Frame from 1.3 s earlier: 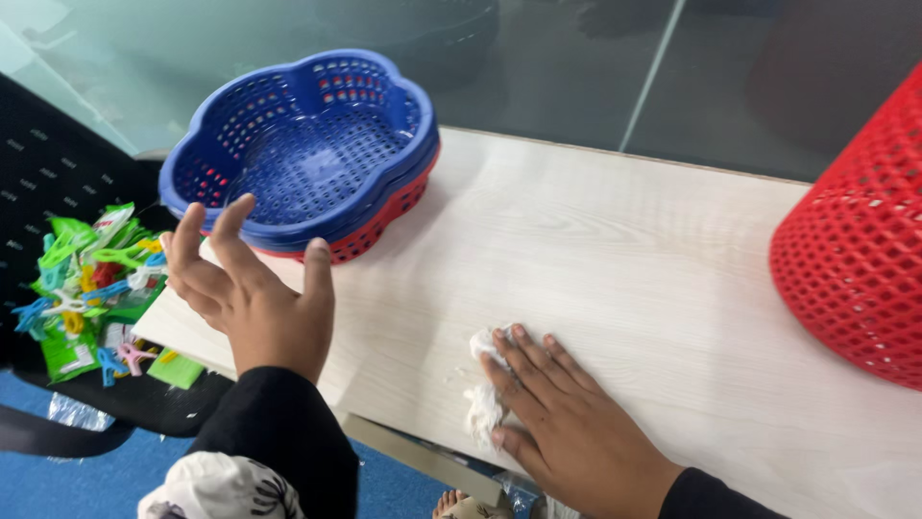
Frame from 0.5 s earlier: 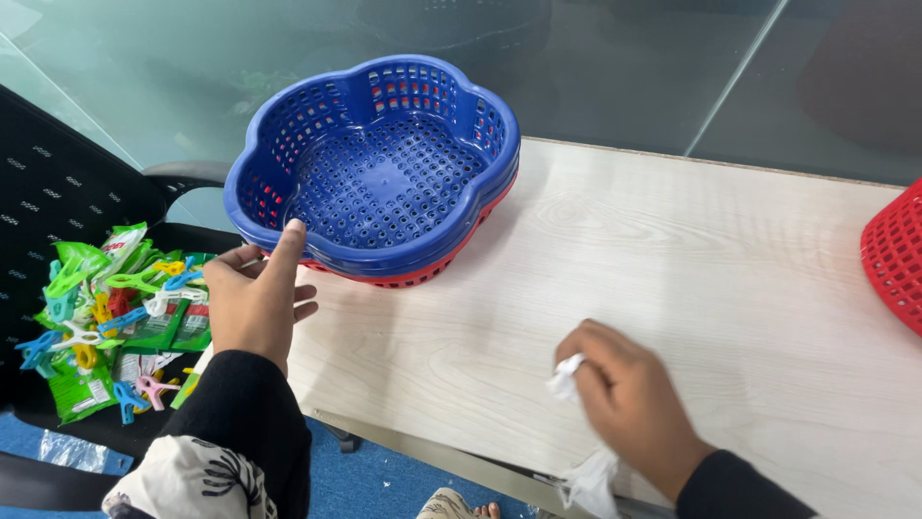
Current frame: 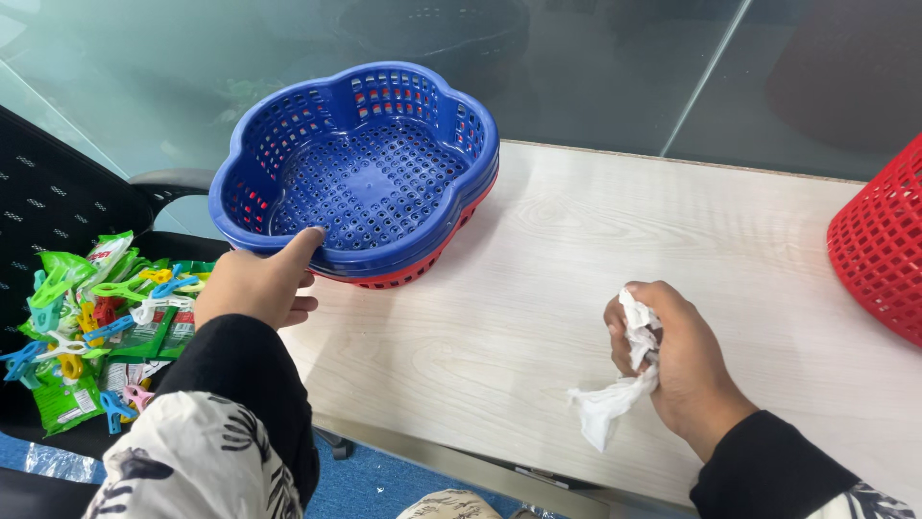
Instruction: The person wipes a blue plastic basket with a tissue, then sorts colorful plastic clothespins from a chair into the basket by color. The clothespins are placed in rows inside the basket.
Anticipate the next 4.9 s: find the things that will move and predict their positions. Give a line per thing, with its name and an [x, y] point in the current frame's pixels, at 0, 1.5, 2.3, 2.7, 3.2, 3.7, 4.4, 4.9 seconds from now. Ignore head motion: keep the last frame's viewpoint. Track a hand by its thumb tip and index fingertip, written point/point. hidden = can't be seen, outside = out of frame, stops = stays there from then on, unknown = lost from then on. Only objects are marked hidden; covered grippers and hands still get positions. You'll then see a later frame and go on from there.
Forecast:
blue perforated plastic basket: [356, 164] [608, 247] [654, 258] stops
blue perforated plastic basket: [357, 177] [605, 258] hidden hidden hidden hidden hidden hidden
shallow red plastic basket: [396, 271] [625, 388] [645, 401] [653, 402] [654, 402] [622, 399] [641, 399] [639, 402]
crumpled white tissue: [624, 368] [804, 179] [643, 257] [642, 256] [649, 253] [638, 258] [599, 280] [536, 259]
left hand: [318, 236]/[304, 266] [507, 248]/[456, 241] [530, 263]/[477, 186] [526, 262]/[474, 188] [533, 262]/[478, 193] [525, 263]/[473, 195] [513, 214]/[478, 191] [510, 218]/[476, 193]
right hand: [636, 286]/[627, 334] [861, 56]/[834, 76] [601, 202]/[591, 165] [594, 206]/[586, 174] [558, 252]/[523, 227] [614, 228]/[610, 212] [605, 245]/[588, 242] [569, 281]/[543, 270]

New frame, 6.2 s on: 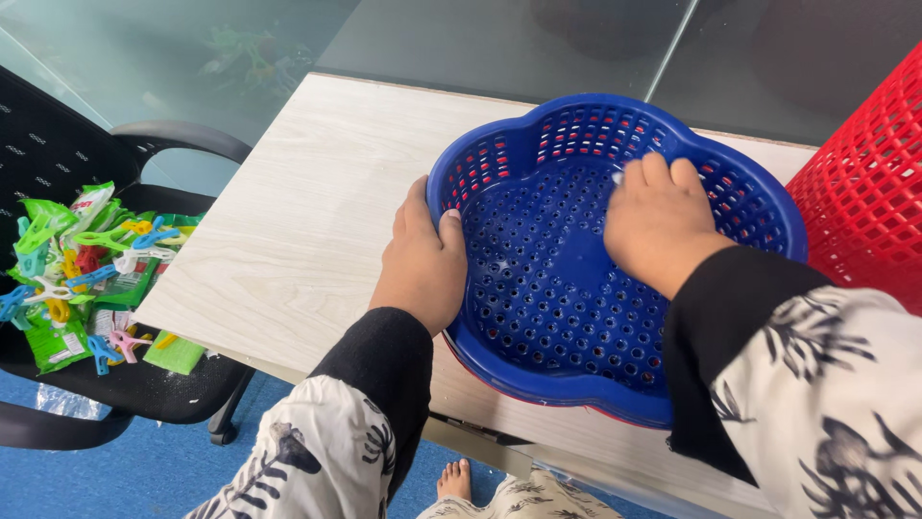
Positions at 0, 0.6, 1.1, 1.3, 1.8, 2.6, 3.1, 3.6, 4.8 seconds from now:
blue perforated plastic basket: [612, 259] [601, 269] [602, 272] [607, 274] [614, 263] [622, 263] [613, 258] [603, 260] [399, 242]
shallow red plastic basket: [591, 409] [574, 422] [564, 426] [559, 423] [580, 421] hidden hidden hidden [381, 390]
crumpled white tissue: [621, 179] [672, 370] [607, 392] [545, 348] [496, 273] [511, 217] [453, 206] [536, 209] [583, 272]
left hand: [450, 215]/[419, 180] [440, 214]/[415, 181] [441, 213]/[416, 181] [444, 213]/[419, 181] [446, 210]/[421, 177] [447, 214]/[420, 173] [441, 221]/[410, 177] [434, 218]/[406, 179] [256, 212]/[213, 158]
right hand: [627, 215]/[629, 205] [689, 339]/[690, 338] [555, 371]/[576, 400] [514, 336]/[498, 335] [504, 300]/[490, 211] [518, 224]/[512, 221] [480, 229]/[452, 221] [551, 223]/[538, 210] [535, 233]/[565, 230]

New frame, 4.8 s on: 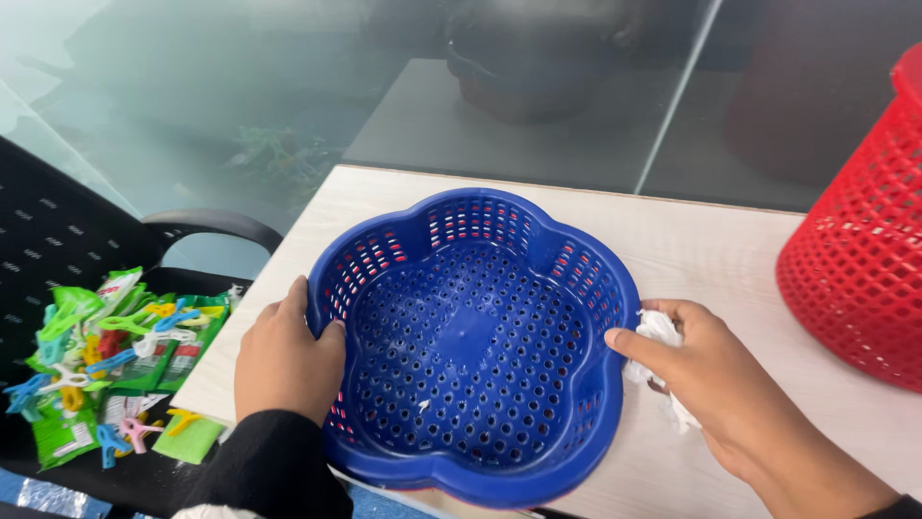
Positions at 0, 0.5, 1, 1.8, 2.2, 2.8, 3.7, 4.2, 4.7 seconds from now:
blue perforated plastic basket: [473, 343] [431, 283] [447, 283] [691, 272] [709, 352] [735, 319] [683, 347] [633, 340] [634, 238]
blue perforated plastic basket: hidden hidden [446, 311] [432, 300] [393, 274] [368, 261] stops
shallow red plastic basket: [468, 500] [446, 440] [463, 441] [385, 430] [390, 383] [393, 358] stops
crumpled white tissue: [658, 360] [605, 319] [624, 306] [916, 378] outside [907, 314] [668, 284] [754, 351] [890, 396]
left hand: [337, 325]/[298, 279] [292, 271]/[257, 223] [313, 281]/[285, 243] [570, 382]/[535, 326] [519, 344]/[504, 278] [697, 388]/[680, 354] [735, 420]/[699, 419] [710, 398]/[673, 403] [746, 381]/[733, 363]
right hand: [608, 327]/[628, 320] [565, 280]/[575, 281] [577, 269]/[584, 274] [879, 281]/[851, 294] [882, 347]/[874, 369] [869, 318]/[919, 275] [698, 334]/[662, 304] [783, 360]/[752, 353] [882, 407]/[884, 366]

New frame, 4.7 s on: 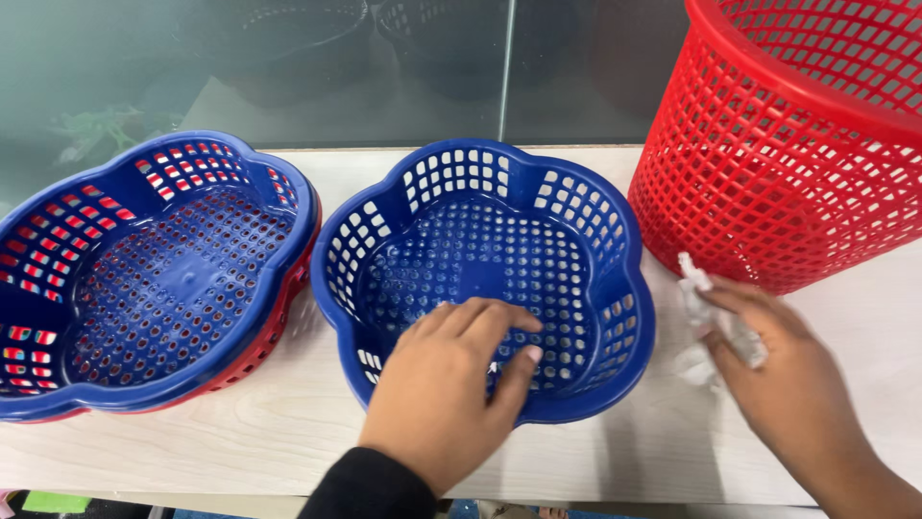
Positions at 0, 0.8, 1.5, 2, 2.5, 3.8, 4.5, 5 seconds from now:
crumpled white tissue: [713, 324] [757, 322] stops
pink plastic clothespin: [44, 473] [44, 473] [44, 473] [44, 473] [44, 473] [44, 473] [19, 460] hidden
blue plastic clothespin: [26, 486] [26, 486] [26, 486] [26, 486] [26, 486] [26, 486] [26, 486] [75, 464]
left hand: [531, 354]/[527, 332] [604, 480]/[598, 430] outside outside outside [57, 483]/[70, 451] [36, 470]/[41, 457] [88, 464]/[71, 447]
right hand: [707, 336]/[711, 292] [757, 349]/[767, 322] outside/[195, 515] outside outside [100, 468]/[96, 453] [111, 462]/[112, 453] [108, 463]/[106, 450]

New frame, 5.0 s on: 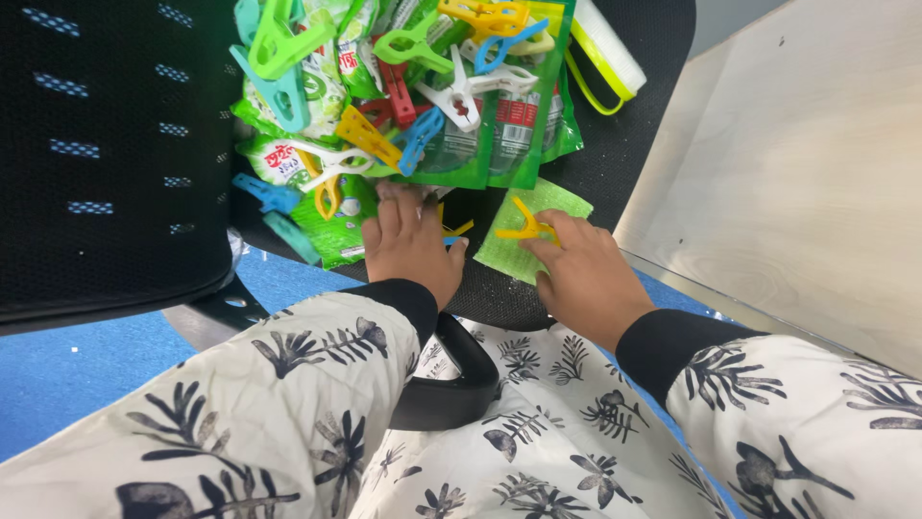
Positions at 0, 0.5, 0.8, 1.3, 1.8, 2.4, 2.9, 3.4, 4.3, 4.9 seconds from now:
yellow plastic clothespin: [527, 225] [525, 226] [527, 227] [592, 208] [663, 299] outside outside hidden outside outside
yellow plastic clothespin: [452, 226] [452, 226] [472, 239] [488, 243] [561, 305] hidden hidden hidden hidden outside
blue plastic clothespin: [454, 242] hidden hidden hidden [427, 352] stops
left hand: [462, 243]/[429, 201] [457, 247]/[436, 192] [456, 240]/[457, 195] [496, 255]/[476, 197] [549, 295]/[523, 190] unknown
right hand: [546, 279]/[525, 246] [541, 285]/[524, 245] [540, 287]/[524, 245] [588, 249]/[606, 236] [676, 379]/[717, 319] unknown

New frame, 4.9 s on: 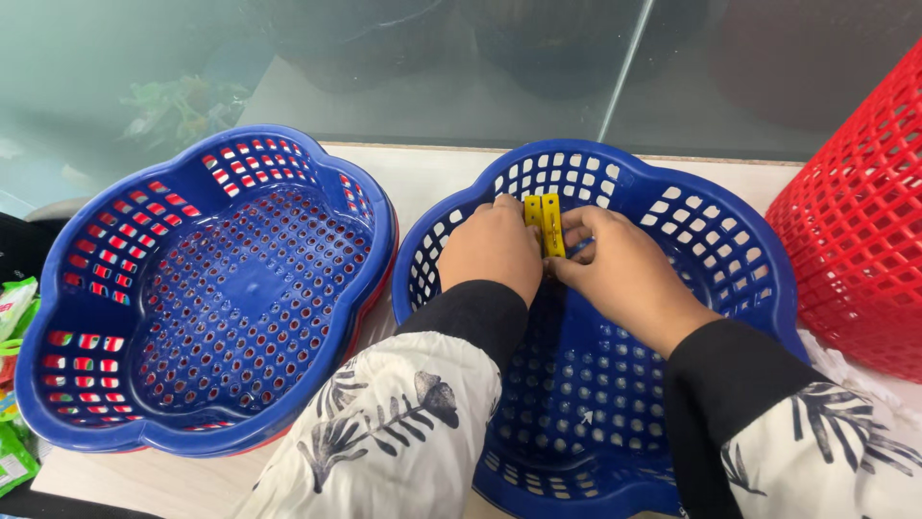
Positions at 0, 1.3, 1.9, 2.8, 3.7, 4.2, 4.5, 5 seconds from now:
yellow plastic clothespin: [553, 226] [588, 212] [588, 212] hidden hidden hidden hidden hidden
yellow plastic clothespin: [533, 222] [577, 218] [577, 218] hidden hidden hidden hidden hidden
yellow plastic clothespin: [46, 337] [46, 337] [46, 337] [46, 337] [46, 337] [46, 337] [22, 347] outside
left hand: [529, 228]/[512, 220] [153, 463]/[181, 429] outside outside outside outside outside outside
right hand: [553, 262]/[561, 224] [407, 425]/[428, 394] outside outside outside [22, 384]/[28, 361] [9, 382]/[15, 359] outside

